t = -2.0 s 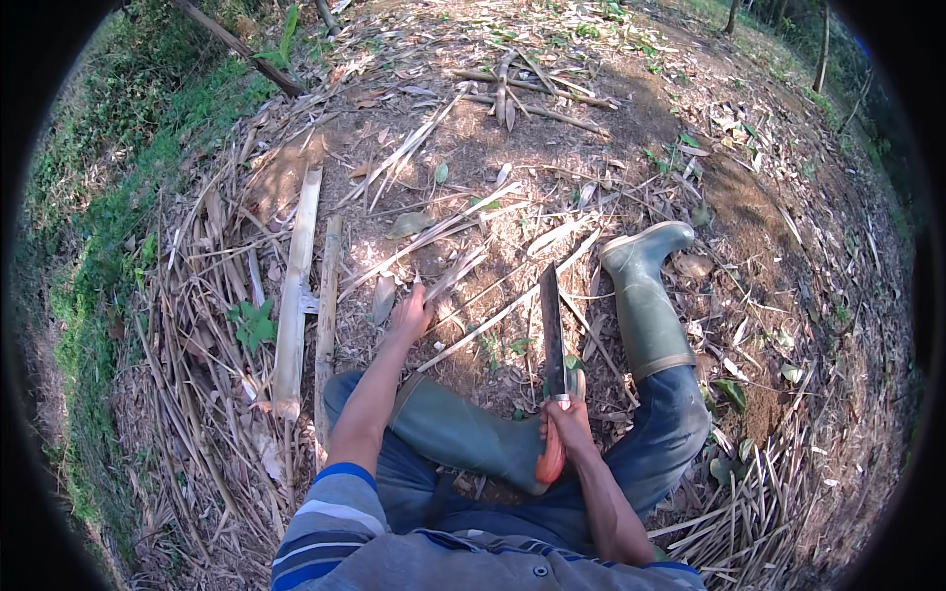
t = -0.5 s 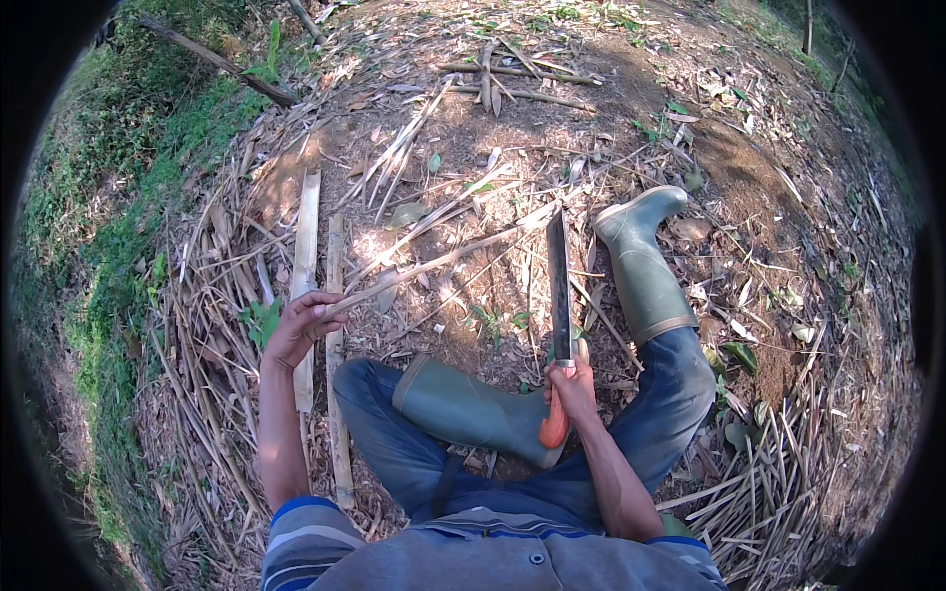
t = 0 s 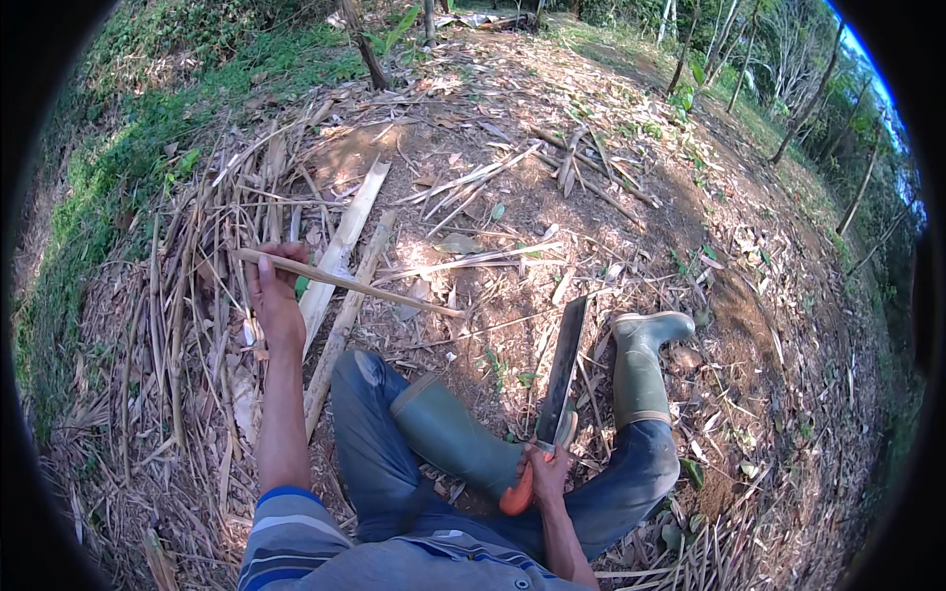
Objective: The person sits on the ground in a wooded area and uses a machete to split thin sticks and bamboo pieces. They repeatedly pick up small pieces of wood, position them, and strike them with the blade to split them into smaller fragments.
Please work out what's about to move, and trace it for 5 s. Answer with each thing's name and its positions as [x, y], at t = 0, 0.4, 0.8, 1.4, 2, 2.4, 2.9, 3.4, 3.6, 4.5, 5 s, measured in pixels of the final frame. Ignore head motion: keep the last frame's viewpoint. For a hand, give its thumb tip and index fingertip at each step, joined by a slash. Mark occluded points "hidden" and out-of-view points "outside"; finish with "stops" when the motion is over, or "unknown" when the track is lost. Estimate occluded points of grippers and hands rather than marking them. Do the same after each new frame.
machete with orange handle: [557, 396] [500, 411] [473, 332] [470, 313] [473, 298] [443, 258] [420, 340] [431, 298] [417, 348] [486, 291] [486, 307]
long bamboo stick: [352, 285] [290, 275] [342, 272] [353, 265] [336, 288] [319, 287] [319, 269] [319, 330] [307, 345] [351, 368] [437, 371]
left hand: [258, 260]/[271, 249] [200, 266]/[230, 252] [255, 240]/[287, 238] [266, 230]/[297, 232] [254, 247]/[292, 248] [234, 267]/[273, 267] [295, 268]/[325, 280] [250, 270]/[305, 299] [227, 274]/[283, 302] [296, 315]/[317, 317] [402, 330]/[417, 331]
right hand: [525, 448]/[529, 442] [482, 483]/[490, 468] [464, 419]/[469, 401] [463, 377]/[465, 368] [477, 377]/[480, 356] [447, 345]/[450, 328] [441, 400]/[442, 385] [455, 369]/[445, 344] [442, 401]/[433, 386] [475, 354]/[474, 344] [463, 368]/[470, 352]

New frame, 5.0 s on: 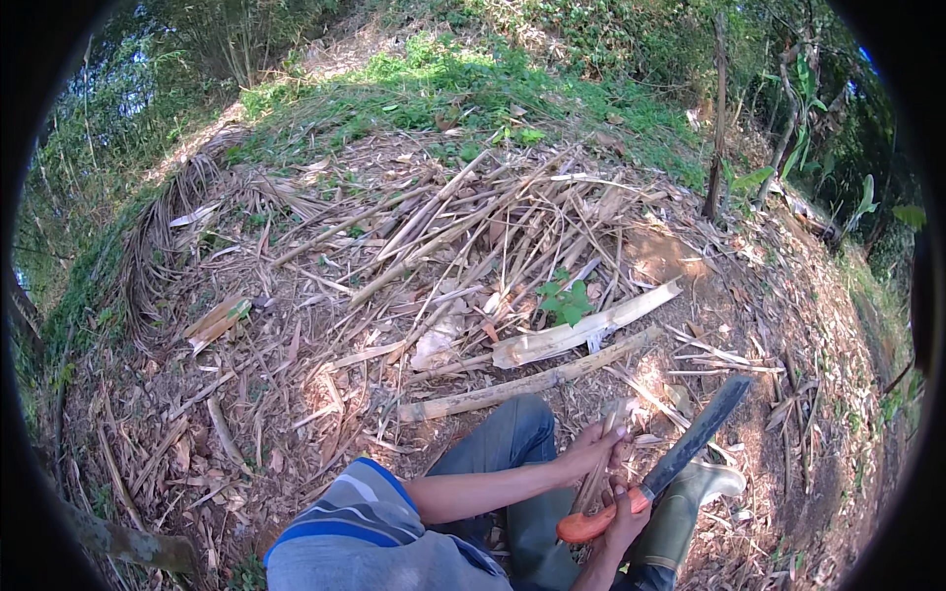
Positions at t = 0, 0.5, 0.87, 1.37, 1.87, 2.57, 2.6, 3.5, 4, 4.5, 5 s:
machete with orange handle: [674, 462] [673, 547] [685, 565] [674, 557] [670, 550] [669, 537] [668, 534] [639, 459] [672, 473] [726, 442] [664, 468]
long bamboo stick: [596, 470] [571, 430] [617, 432] [705, 380] [705, 380] hidden hidden hidden hidden hidden hidden
split bamboo stick: hidden [672, 417] [672, 417] [672, 417] [673, 423] [648, 389] [641, 383] [692, 394] [687, 387] [694, 393] [681, 374]
left hand: [617, 425]/[622, 435] [544, 370]/[554, 381] [581, 395]/[598, 403] [622, 394]/[626, 378] [605, 389]/[610, 382] [563, 295]/[569, 297] [564, 293]/[570, 295] [661, 308]/[658, 329] [646, 298]/[656, 316] [645, 311]/[661, 332] [627, 290]/[650, 309]
right hand: [621, 486]/[633, 481] [616, 573]/[628, 569] [622, 582]/[635, 579] [614, 576]/[627, 574] [612, 574]/[624, 571] [609, 567]/[622, 564] [608, 565]/[622, 562] [610, 498]/[617, 497] [626, 509]/[635, 509] [658, 486]/[670, 486] [618, 499]/[626, 497]

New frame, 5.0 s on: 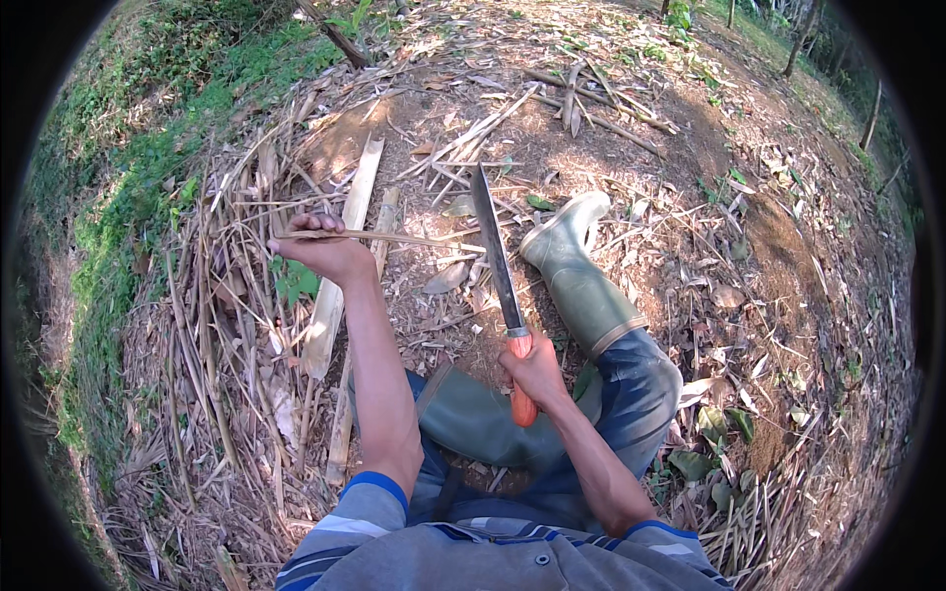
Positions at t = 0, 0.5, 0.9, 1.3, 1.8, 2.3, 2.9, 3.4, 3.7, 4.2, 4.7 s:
machete with orange handle: [504, 288] [535, 208] [475, 353] [559, 314] [558, 320] [565, 318] [571, 321] [571, 318] [561, 314] [564, 312] [596, 313]
split bamboo stick: [381, 236] [399, 257] [389, 239] [495, 266] [480, 300] [487, 298] [465, 273] [471, 165] [476, 155] [476, 155] hidden
thin bamboo strip: [482, 311] [482, 311] [482, 311] [482, 311] [482, 311] [482, 311] [482, 311] [482, 311] [482, 311] [509, 308] [514, 289]
left hand: [267, 247]/[308, 224] [278, 276]/[316, 252] [385, 225]/[407, 232] [501, 256]/[481, 240] [462, 329]/[454, 310] [478, 335]/[462, 325] [471, 310]/[466, 304] [457, 202]/[447, 187] [455, 225]/[445, 203] [472, 328]/[465, 324] [465, 310]/[462, 307]
right hand: [500, 355]/[507, 343] [510, 317]/[519, 302] [483, 398]/[484, 391] [533, 372]/[541, 359] [531, 369]/[539, 357] [537, 363]/[545, 352] [542, 363]/[551, 355] [536, 364]/[545, 357] [533, 366]/[543, 361] [534, 365]/[544, 359] [550, 379]/[563, 368]

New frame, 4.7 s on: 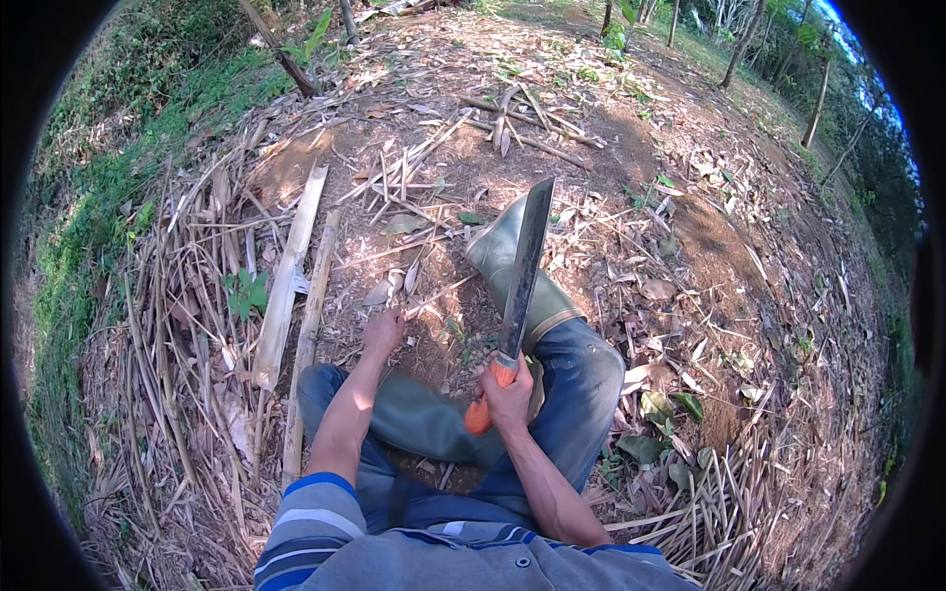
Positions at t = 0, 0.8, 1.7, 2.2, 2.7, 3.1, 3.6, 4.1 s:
machete with orange handle: [517, 303] [475, 303] [443, 285] [509, 264] [535, 299] [514, 322] [498, 341] [563, 293]
thin bamboo strip: [443, 293] [441, 294] [429, 322] [448, 334] [503, 361] [385, 312] [436, 317] [351, 303]
left hand: [402, 319]/[399, 317] [378, 324]/[376, 325] [320, 348]/[314, 343] [421, 363]/[424, 364] [488, 393]/[503, 398] [390, 337]/[390, 344] [412, 350]/[402, 351] [327, 330]/[318, 339]
right hand: [480, 367]/[492, 357] [477, 361]/[496, 357] [473, 323]/[474, 300] [485, 301]/[492, 298] [518, 330]/[521, 325] [555, 372]/[561, 349] [535, 360]/[541, 343] [589, 344]/[600, 328]

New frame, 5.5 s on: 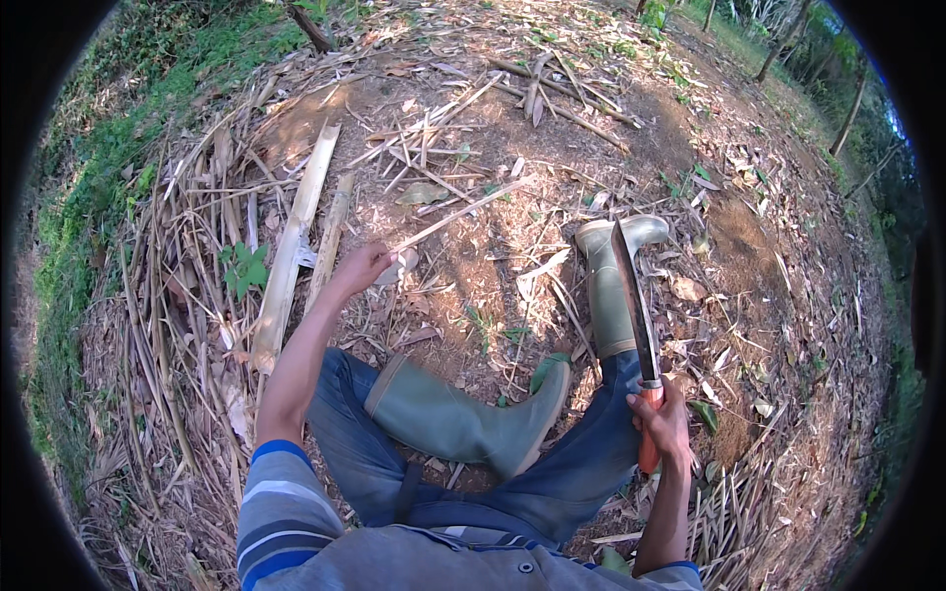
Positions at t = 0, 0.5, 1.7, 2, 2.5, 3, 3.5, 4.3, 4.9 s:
machete with orange handle: [641, 340] [496, 295] [582, 337] [630, 218] [597, 181] [563, 134] [626, 165] [683, 439] [645, 448]
slender bamboo stick: [458, 214] [448, 270] [431, 130] hidden hidden hidden hidden hidden hidden
thin twig: hidden hidden hidden hidden hidden hidden [458, 321] [492, 260] hidden
left hand: [391, 258]/[384, 263] [385, 306]/[384, 318] [385, 169]/[379, 153] [449, 256]/[451, 226] [417, 328]/[418, 310] [416, 329]/[418, 315] [413, 323]/[415, 307] [477, 312]/[478, 302] [572, 294]/[579, 273]
right hand: [628, 398]/[639, 387] [507, 361]/[522, 337] [581, 377]/[586, 357] [625, 258]/[633, 234] [591, 197]/[596, 193] [562, 175]/[566, 154] [642, 222]/[646, 192] [654, 471]/[674, 456] [615, 496]/[632, 477]

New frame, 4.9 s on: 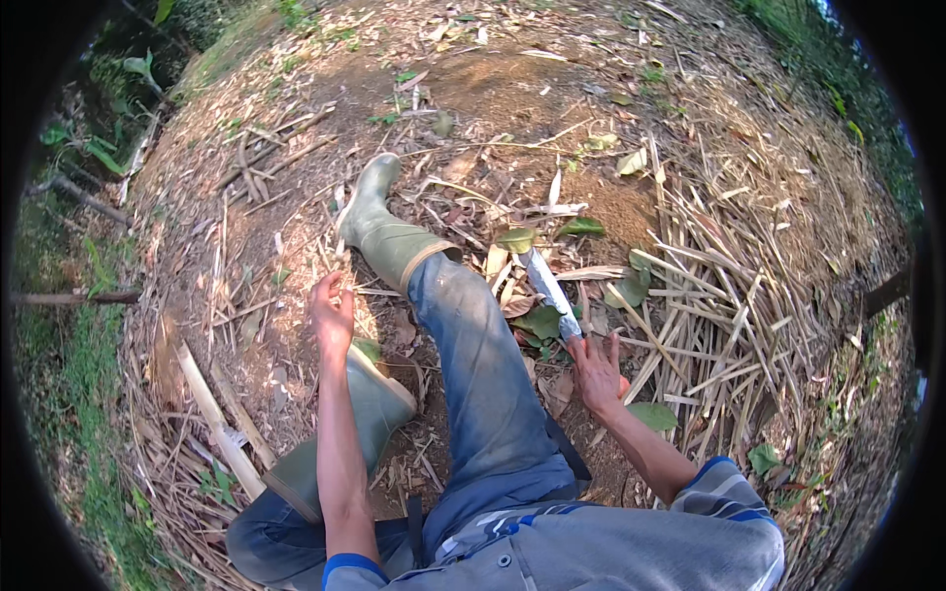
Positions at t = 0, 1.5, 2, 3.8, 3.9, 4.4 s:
machete with orange handle: [559, 307] [567, 316] hidden [297, 180] [299, 180] [358, 188]
thick bamboo pole: [266, 451] [266, 451] [266, 451] [289, 442] [284, 444] [163, 446]
left hand: [346, 291]/[337, 273] [313, 259]/[304, 250] [339, 290]/[311, 287] [292, 443]/[288, 446] [289, 442]/[286, 446] [172, 444]/[169, 452]
right hand: [581, 365]/[576, 338] [577, 370]/[597, 342] [540, 282]/[554, 254] [304, 181]/[316, 170] [307, 184]/[319, 171] [380, 190]/[386, 175]

